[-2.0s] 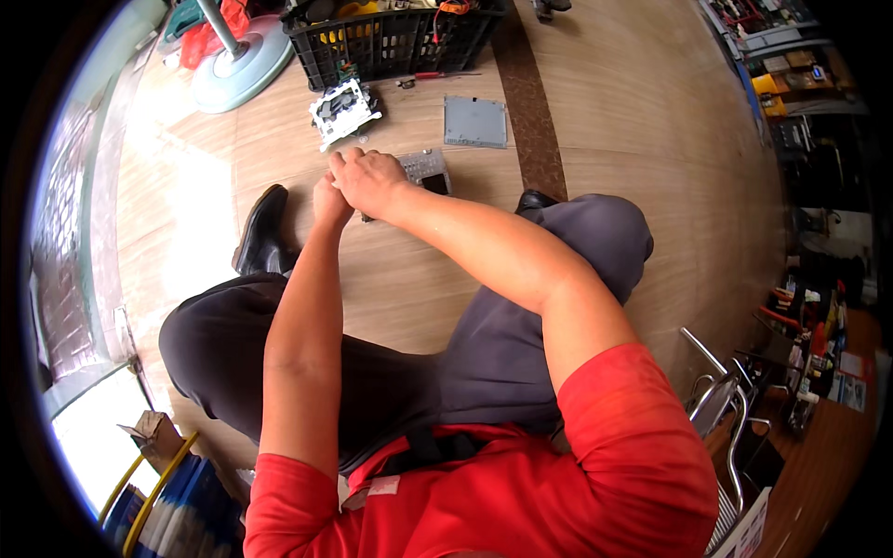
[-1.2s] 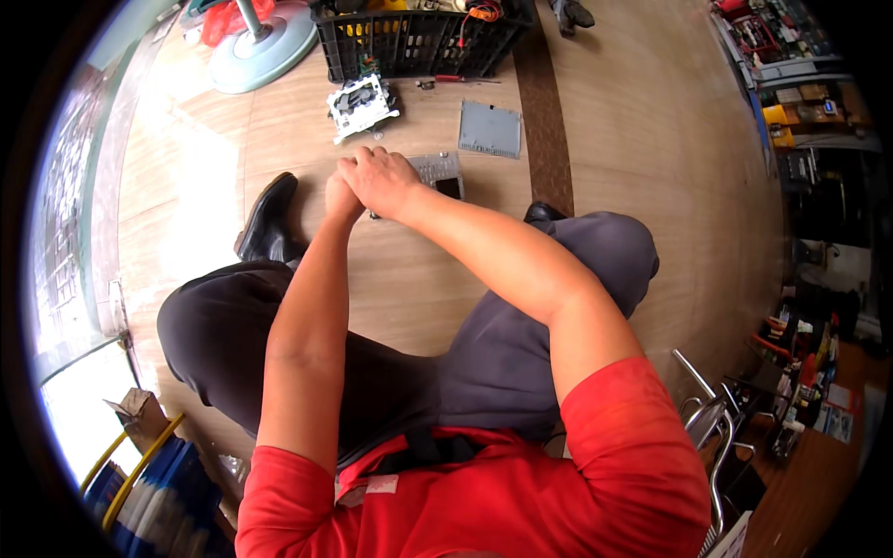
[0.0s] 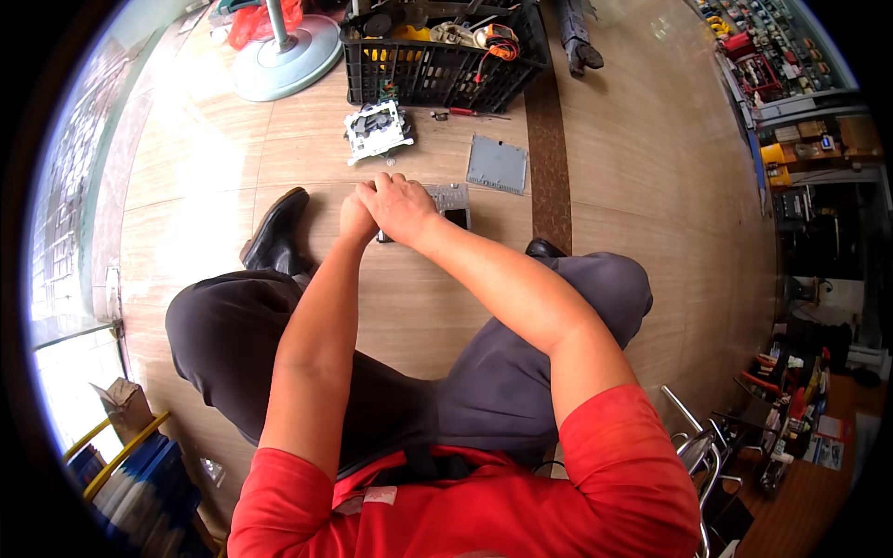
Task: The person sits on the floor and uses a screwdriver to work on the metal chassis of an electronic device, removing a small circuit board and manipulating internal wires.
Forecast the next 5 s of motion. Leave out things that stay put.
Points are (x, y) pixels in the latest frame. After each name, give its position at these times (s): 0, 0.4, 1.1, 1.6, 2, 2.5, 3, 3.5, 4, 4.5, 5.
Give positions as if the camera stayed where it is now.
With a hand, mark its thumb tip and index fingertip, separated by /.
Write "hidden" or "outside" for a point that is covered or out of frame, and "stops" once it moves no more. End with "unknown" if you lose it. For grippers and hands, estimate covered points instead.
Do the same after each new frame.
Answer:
small green-handled screwdriver: hidden hidden hidden hidden hidden hidden hidden (478, 80) (509, 150) (522, 182) (505, 169)
left hand: (385, 197)/(377, 192) (381, 196)/(377, 194) (384, 195)/(381, 189) (381, 197)/(380, 191) (380, 196)/(376, 196) (380, 196)/(375, 196) (381, 185)/(374, 183) (415, 74)/(422, 83) (418, 79)/(436, 89) (415, 178)/(410, 150) (396, 227)/(407, 181)
right hand: (375, 201)/(372, 189) (384, 194)/(376, 184) (385, 190)/(388, 182) (388, 191)/(387, 183) (380, 194)/(376, 189) (382, 196)/(380, 190) (391, 168)/(389, 156) (453, 86)/(438, 65) (435, 88)/(438, 85) (503, 150)/(503, 158) (500, 187)/(504, 190)

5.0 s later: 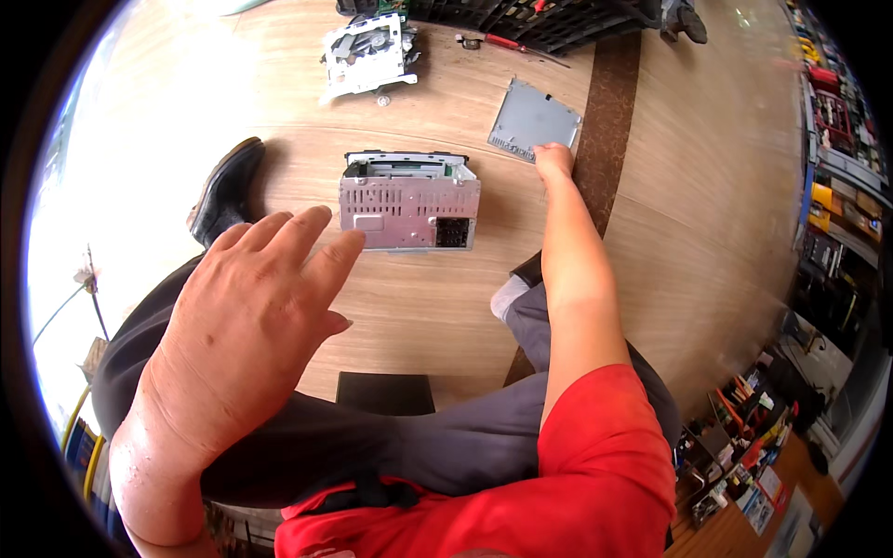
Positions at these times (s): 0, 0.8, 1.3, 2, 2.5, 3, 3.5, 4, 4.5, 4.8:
small green-handled screwdriver: (546, 160) (480, 132) (405, 238) (383, 241) (369, 241) (367, 239) (354, 237) (357, 233) stops
left hand: (325, 320)/(347, 234) (314, 215)/(306, 185) (363, 203)/(360, 186) (366, 215)/(370, 208) (367, 215)/(369, 208) (367, 215)/(367, 210) (367, 219)/(365, 209) (369, 213)/(368, 202) stops
right hand: (533, 147)/(537, 151) (477, 149)/(494, 141) (405, 244)/(410, 228) (390, 247)/(388, 236) (397, 257)/(394, 253) (391, 251)/(389, 244) (371, 244)/(375, 241) (376, 236)/(379, 231) (386, 245)/(393, 244) (380, 230)/(387, 221)

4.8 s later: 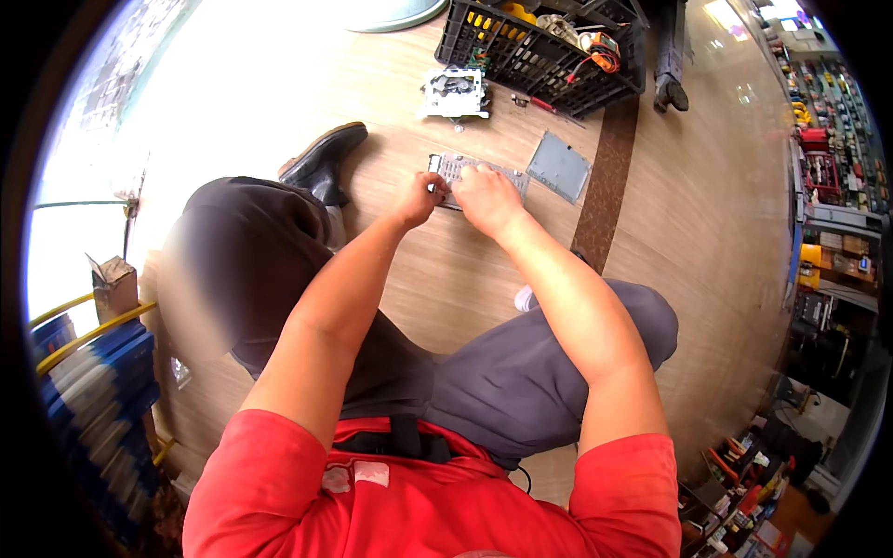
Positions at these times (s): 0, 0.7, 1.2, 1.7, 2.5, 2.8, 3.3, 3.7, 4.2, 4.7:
right hand: (463, 192)/(466, 190) (458, 208)/(459, 210) (463, 216)/(467, 219) (469, 206)/(470, 206) (463, 209)/(462, 206) (464, 215)/(467, 221) (451, 207)/(452, 202) (447, 189)/(448, 185) stops

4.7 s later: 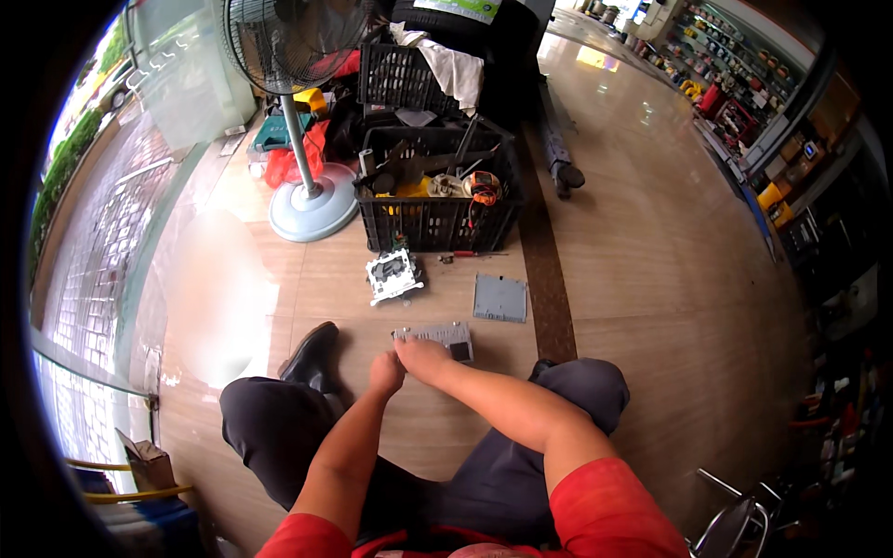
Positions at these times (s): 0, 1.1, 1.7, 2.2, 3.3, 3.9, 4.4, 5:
right hand: (406, 354)/(406, 349) (423, 346)/(425, 343) (420, 350)/(424, 346) (419, 352)/(424, 348) (418, 352)/(415, 353) (413, 357)/(410, 353) stops

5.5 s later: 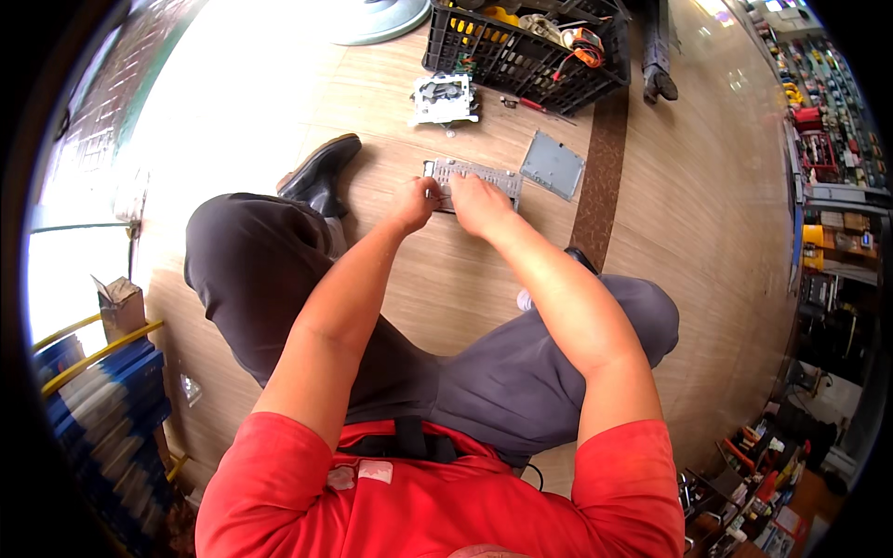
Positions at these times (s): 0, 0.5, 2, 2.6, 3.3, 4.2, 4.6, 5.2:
right hand: (459, 196)/(459, 193) (466, 203)/(476, 204) (472, 208)/(471, 209) (457, 211)/(461, 214) (463, 202)/(464, 199) (462, 215)/(461, 216) (464, 216)/(465, 216) (463, 201)/(461, 202)

